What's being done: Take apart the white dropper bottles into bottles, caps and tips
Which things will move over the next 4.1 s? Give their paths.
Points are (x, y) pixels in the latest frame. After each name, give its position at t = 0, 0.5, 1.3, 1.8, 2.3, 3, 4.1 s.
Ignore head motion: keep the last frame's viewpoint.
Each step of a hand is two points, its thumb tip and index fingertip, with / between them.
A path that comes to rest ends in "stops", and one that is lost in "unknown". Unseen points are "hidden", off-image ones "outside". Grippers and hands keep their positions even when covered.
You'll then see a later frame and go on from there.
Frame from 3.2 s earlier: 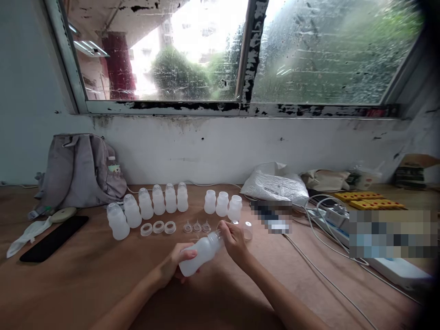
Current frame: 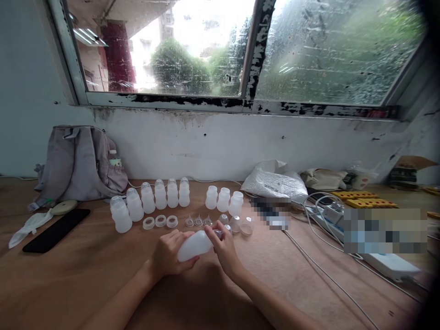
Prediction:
frosted white bottle: (194, 246) (184, 236) (195, 239) (195, 236) (181, 218) (200, 196) (200, 196)
white screw ring: (211, 238) (199, 218) (210, 227) (211, 220) (201, 243) (201, 245) (194, 244)
clear silicone tip: (217, 235) (205, 211) (215, 222) (217, 218) (202, 240) (202, 241) (195, 240)
left hand: (195, 257)/(195, 236) (180, 228)/(196, 244) (187, 231)/(195, 237) (190, 231)/(196, 231) (179, 224)/(177, 214) (177, 223)/(173, 211) (186, 242)/(191, 227)
right hand: (207, 228)/(211, 235) (213, 223)/(217, 216) (220, 217)/(222, 226) (223, 215)/(220, 217) (206, 235)/(206, 239) (205, 192)/(204, 191) (193, 241)/(197, 238)

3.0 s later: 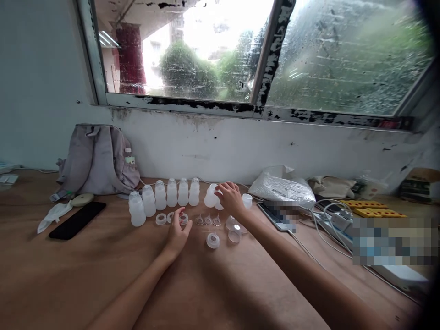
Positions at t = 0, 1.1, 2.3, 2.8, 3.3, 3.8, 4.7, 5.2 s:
white screw ring: (212, 242) (206, 241) (157, 231) (162, 229) stops
clear silicone tip: (213, 238) (207, 237) (200, 229) stops
frosted white bottle: (194, 195) (194, 195) (194, 195) (194, 195) (195, 195) (195, 203) (217, 251) (209, 258)
clear dome cap: (195, 182) (195, 182) (195, 182) (195, 182) (196, 181) (193, 190) (237, 237) (258, 213)
white screw ring: (195, 186) (195, 186) (195, 186) (195, 186) (195, 186) (192, 194) (230, 241) (223, 238)
left hand: (190, 220)/(185, 209) (198, 238)/(203, 224) (156, 233)/(154, 224) (164, 229)/(163, 220) (199, 186)/(198, 178) (200, 199)/(200, 189) (226, 266)/(227, 247) (215, 250)/(226, 248)
right hand: (216, 192)/(215, 191) (204, 238)/(208, 236) (202, 231)/(200, 223) (217, 233)/(212, 229) (225, 231)/(219, 230) (233, 227)/(227, 225) (229, 225)/(237, 242) (262, 204)/(259, 208)

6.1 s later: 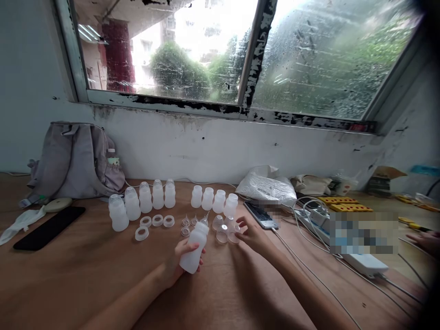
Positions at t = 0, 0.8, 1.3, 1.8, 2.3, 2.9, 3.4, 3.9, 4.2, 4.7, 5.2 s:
frosted white bottle: (193, 251) (194, 242) (200, 254) (190, 260) (188, 253) (189, 255) (192, 247) (191, 237) (182, 207) (186, 197) (186, 196)
white screw ring: (202, 229) (201, 229) (210, 238) (206, 234) (203, 233) (205, 234) (209, 224) (210, 223) (210, 224) (202, 247) (199, 246)
clear silicone tip: (206, 219) (205, 223) (214, 233) (212, 228) (208, 226) (211, 228) (215, 221) (216, 221) (216, 223) (204, 243) (203, 242)
left hand: (198, 243)/(202, 243) (202, 251)/(199, 232) (210, 263)/(207, 249) (189, 246)/(207, 254) (195, 246)/(200, 248) (195, 249)/(201, 249) (194, 240)/(202, 240) (194, 245)/(192, 222) (185, 214)/(181, 201) (188, 199)/(187, 190) (190, 205)/(188, 192)
right hand: (237, 232)/(237, 225) (205, 232)/(206, 231) (205, 229)/(212, 242) (208, 233)/(207, 233) (211, 224)/(213, 233) (215, 226)/(213, 224) (220, 217)/(216, 217) (220, 218)/(216, 218) (219, 220)/(215, 220) (203, 241)/(201, 237) (202, 242)/(204, 245)

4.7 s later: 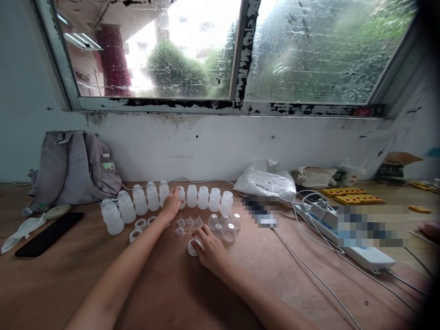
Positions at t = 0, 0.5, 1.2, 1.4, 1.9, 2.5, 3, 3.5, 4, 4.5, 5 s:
white screw ring: (195, 247) (193, 246) (184, 246) (183, 246) (172, 242) (152, 234) stops
clear silicone tip: (195, 243) (195, 242) (185, 244) (185, 245) (190, 234) (190, 237) (189, 233) stops
left hand: (183, 200)/(181, 190) (182, 205)/(180, 192) (184, 255)/(187, 236) (182, 253)/(185, 233) (172, 248)/(175, 235) (151, 238)/(153, 228) (147, 230)/(149, 221) (148, 229)/(153, 221) (148, 229)/(153, 223) (161, 198)/(161, 185) (166, 194)/(159, 185)
right hand: (195, 241)/(193, 237) (194, 242)/(197, 245) (192, 244)/(184, 240) (193, 247)/(184, 237) (196, 238)/(191, 233) (195, 241)/(192, 243) (194, 241)/(190, 239) (194, 241)/(189, 236) (193, 240)/(189, 236) (196, 242)/(189, 229) (199, 238)/(190, 230)

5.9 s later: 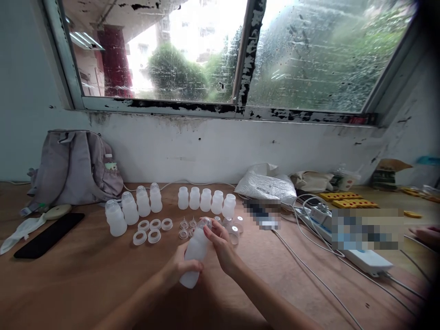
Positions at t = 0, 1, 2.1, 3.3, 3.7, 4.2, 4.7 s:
frosted white bottle: (194, 258) (175, 238) (186, 277) (183, 246) (169, 208) (171, 199) (172, 198)
clear dome cap: (206, 226) (249, 236) (244, 237) stops
white screw ring: (202, 235) (176, 216) (200, 243) (203, 225) (201, 230) (191, 255) (189, 252)
clear silicone tip: (205, 227) (177, 206) (204, 236) (208, 221) (206, 227) (194, 250) (192, 248)
left hand: (202, 267)/(202, 254) (183, 231)/(184, 231) (190, 273)/(205, 264) (188, 251)/(182, 228) (173, 211)/(169, 200) (175, 199)/(172, 192) (181, 214)/(182, 202)
right hand: (205, 228)/(201, 221) (249, 237)/(250, 226) (194, 234)/(196, 243) (212, 216)/(209, 217) (208, 221)/(204, 222) (193, 251)/(190, 248) (193, 250)/(191, 247)

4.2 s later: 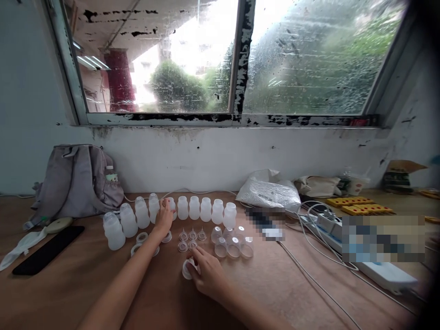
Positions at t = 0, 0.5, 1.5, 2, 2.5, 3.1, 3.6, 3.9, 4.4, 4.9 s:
white screw ring: (188, 270) (187, 266) (178, 260) (168, 252) (163, 251) stops
clear silicone tip: (191, 264) (190, 262) (200, 248) (202, 244) (202, 245) (202, 245) (202, 245) (202, 245) (202, 245) hidden
capped frosted white bottle: (154, 208) (154, 208) (154, 208) (154, 208) (154, 208) (154, 208) (155, 210) (159, 206) (186, 254) (194, 260)
left hand: (174, 209)/(171, 202) (179, 226)/(180, 213) (178, 266)/(178, 264) (169, 255)/(168, 255) (165, 252)/(164, 251) (158, 231)/(161, 224) (158, 202)/(157, 196) (163, 207)/(160, 197) (190, 261)/(185, 237) unknown
right hand: (191, 265)/(188, 262) (192, 264)/(189, 261) (201, 249)/(199, 245) (207, 246)/(203, 245) (206, 247)/(204, 239) (205, 246)/(205, 240) (205, 245)/(204, 242) (207, 242)/(204, 233) (205, 243)/(200, 237) (199, 245)/(207, 252)

